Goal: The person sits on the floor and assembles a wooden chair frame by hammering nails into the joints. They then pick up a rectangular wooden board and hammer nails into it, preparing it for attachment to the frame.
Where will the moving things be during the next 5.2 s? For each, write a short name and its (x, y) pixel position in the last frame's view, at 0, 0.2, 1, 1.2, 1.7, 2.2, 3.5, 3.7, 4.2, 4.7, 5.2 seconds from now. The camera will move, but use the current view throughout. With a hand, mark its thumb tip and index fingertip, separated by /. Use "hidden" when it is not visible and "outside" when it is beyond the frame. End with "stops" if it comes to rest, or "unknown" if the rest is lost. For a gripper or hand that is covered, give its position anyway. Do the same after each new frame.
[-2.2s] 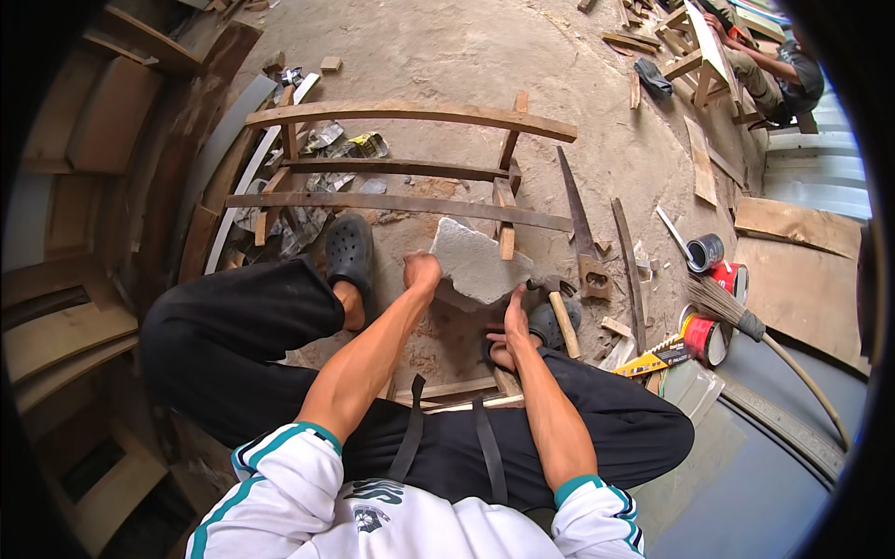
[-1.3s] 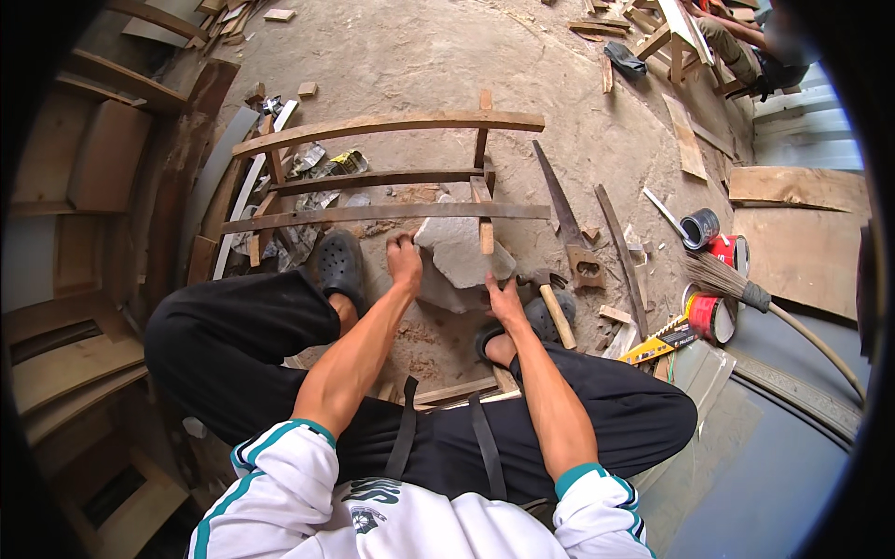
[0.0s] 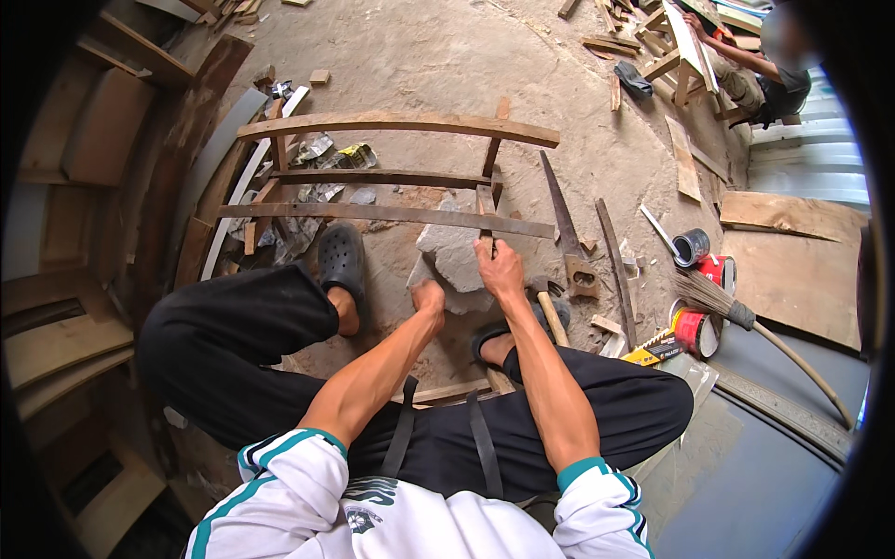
left hand: (425, 281)/(428, 288) (435, 279)/(435, 285) (471, 195)/(462, 194) (479, 204)/(467, 208) (490, 205)/(478, 205) (476, 202)/(471, 203) (494, 211)/(492, 205) (491, 213)/(489, 207) (493, 209)/(489, 201) (491, 206)/(488, 201) (520, 185)/(529, 170)
right hand: (477, 241)/(490, 254) (480, 237)/(492, 249) (475, 236)/(479, 234) (479, 241)/(480, 236) (479, 250)/(484, 238) (484, 251)/(485, 249) (487, 254)/(485, 248) (485, 255)/(486, 251) (482, 255)/(485, 244) (482, 255)/(484, 246) (482, 252)/(491, 242)

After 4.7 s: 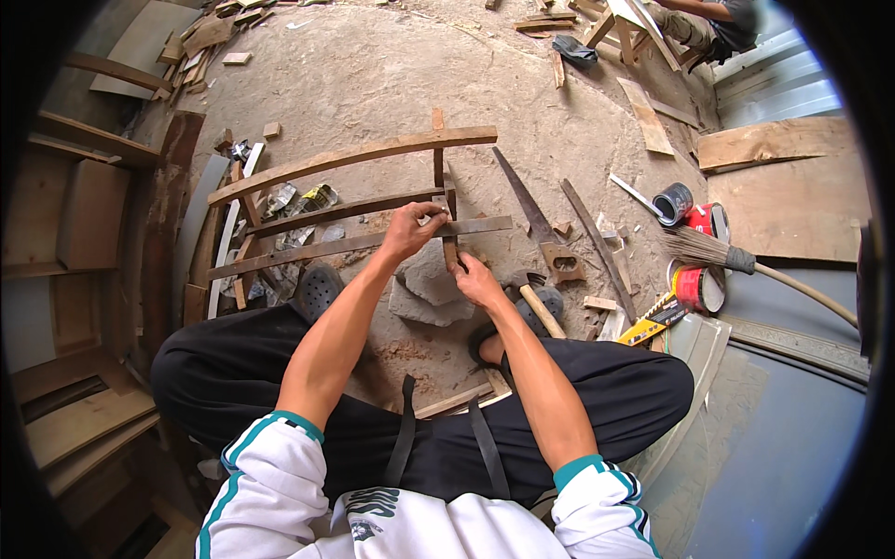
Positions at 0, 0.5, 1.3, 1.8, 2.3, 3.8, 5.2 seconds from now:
claw hammer with wooden handle: (538, 305) (538, 305) (538, 305) (538, 305) (538, 305) (538, 305) (566, 291)
thin metal nail: hidden (454, 200) (448, 214) (449, 205) (446, 194) (510, 278) (527, 254)
left hand: (446, 216)/(444, 212) (448, 194)/(456, 176) (435, 207)/(443, 193) (437, 199)/(443, 190) (430, 191)/(435, 174) (486, 275)/(488, 264) (521, 256)/(516, 255)
right hand: (451, 265)/(454, 256) (451, 263)/(460, 250) (450, 261)/(459, 250) (448, 262)/(456, 251) (449, 262)/(458, 250) (538, 287)/(529, 281) (552, 299)/(566, 297)

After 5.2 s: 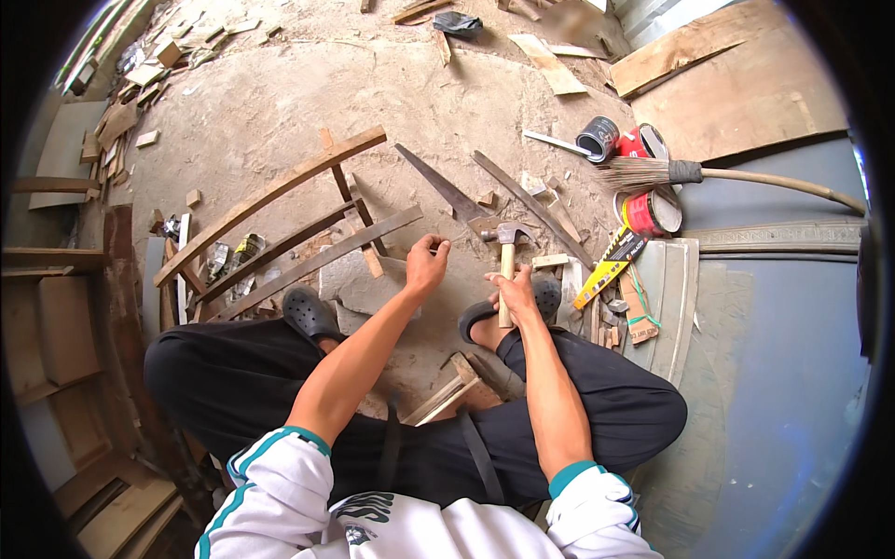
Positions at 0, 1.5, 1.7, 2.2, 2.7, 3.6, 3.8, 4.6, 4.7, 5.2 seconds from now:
claw hammer with wooden handle: (508, 263) (479, 252) (479, 253) (476, 251) (464, 250) (466, 253) (475, 251) (464, 247) (472, 245) (470, 274)
right hand: (495, 274)/(510, 269) (471, 260)/(480, 260) (472, 261)/(482, 261) (469, 259)/(479, 257) (459, 259)/(468, 248) (462, 263)/(470, 251) (467, 260)/(479, 249) (462, 257)/(472, 246) (465, 254)/(476, 249) (462, 278)/(468, 282)

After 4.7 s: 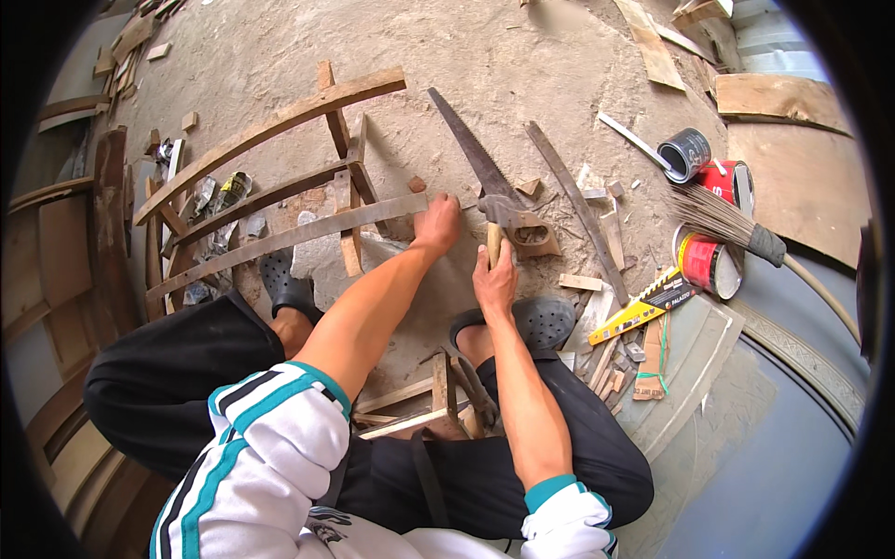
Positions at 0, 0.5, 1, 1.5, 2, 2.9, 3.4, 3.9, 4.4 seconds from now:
claw hammer with wooden handle: (494, 238) (482, 268) (483, 268) (492, 259) (473, 258) (471, 263) stops
thin metal nail: (467, 207) (478, 227) (404, 305) (315, 372) (232, 220) (358, 203) (353, 210) stops
left hand: (454, 212)/(453, 208) (474, 231)/(471, 236) (386, 329)/(404, 318) (304, 386)/(318, 380) (222, 245)/(239, 225) (355, 202)/(353, 193) (348, 205)/(347, 196) stops
right hand: (481, 246)/(498, 240) (471, 271)/(478, 274) (469, 269)/(469, 279) (484, 266)/(486, 270) (470, 256)/(471, 267) (465, 277)/(474, 258) (465, 279)/(474, 256) (465, 282)/(469, 259) (461, 261)/(463, 265)

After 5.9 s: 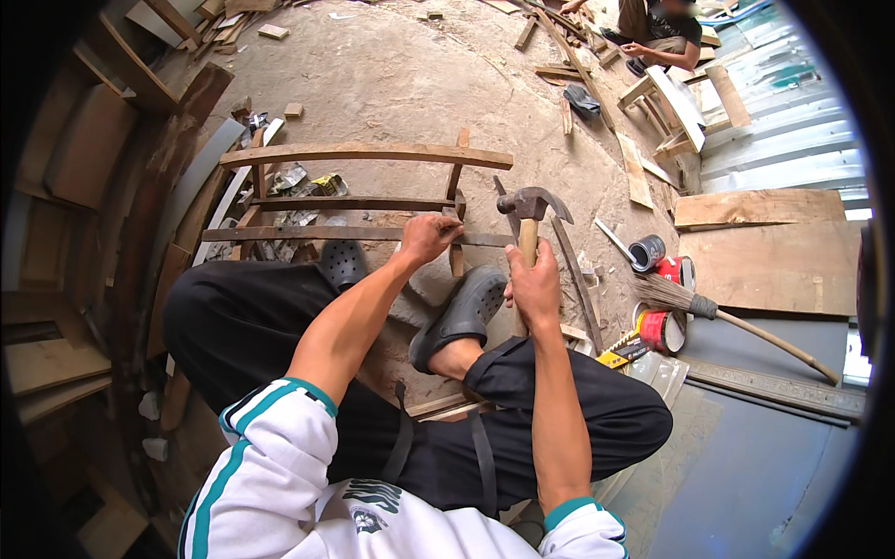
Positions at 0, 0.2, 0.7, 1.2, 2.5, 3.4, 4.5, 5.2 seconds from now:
claw hammer with wooden handle: (529, 243) (517, 239) (513, 243) (497, 238) (497, 246) (487, 251) stops
right hand: (511, 248)/(519, 248) (502, 246)/(510, 248) (498, 250)/(506, 253) (484, 247)/(495, 246) (485, 252)/(494, 257) (481, 256)/(493, 246) (482, 255)/(495, 239) (478, 260)/(490, 247)

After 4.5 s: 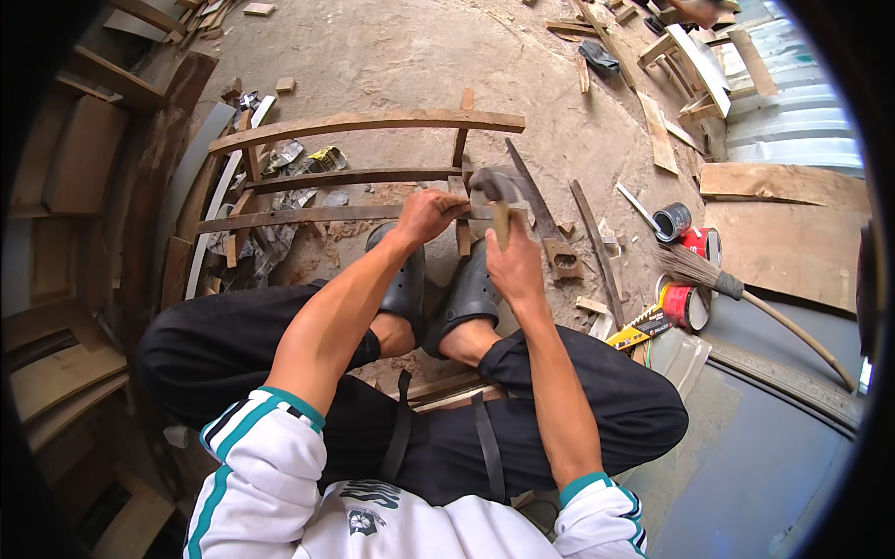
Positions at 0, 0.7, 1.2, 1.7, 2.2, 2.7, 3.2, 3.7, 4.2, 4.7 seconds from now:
left hand: (467, 209)/(465, 203) (464, 213)/(465, 205) (463, 213)/(465, 206) (457, 208)/(463, 204) (454, 191)/(453, 185) (458, 199)/(464, 191) (456, 204)/(463, 196) (453, 205)/(462, 195) (472, 189)/(458, 184) (470, 193)/(441, 163)
right hand: (491, 231)/(506, 213) (487, 237)/(501, 221) (486, 237)/(499, 219) (491, 236)/(507, 222) (489, 243)/(504, 233) (491, 242)/(506, 232) (485, 231)/(499, 215) (486, 236)/(500, 223) (497, 231)/(512, 224) (492, 221)/(506, 214)

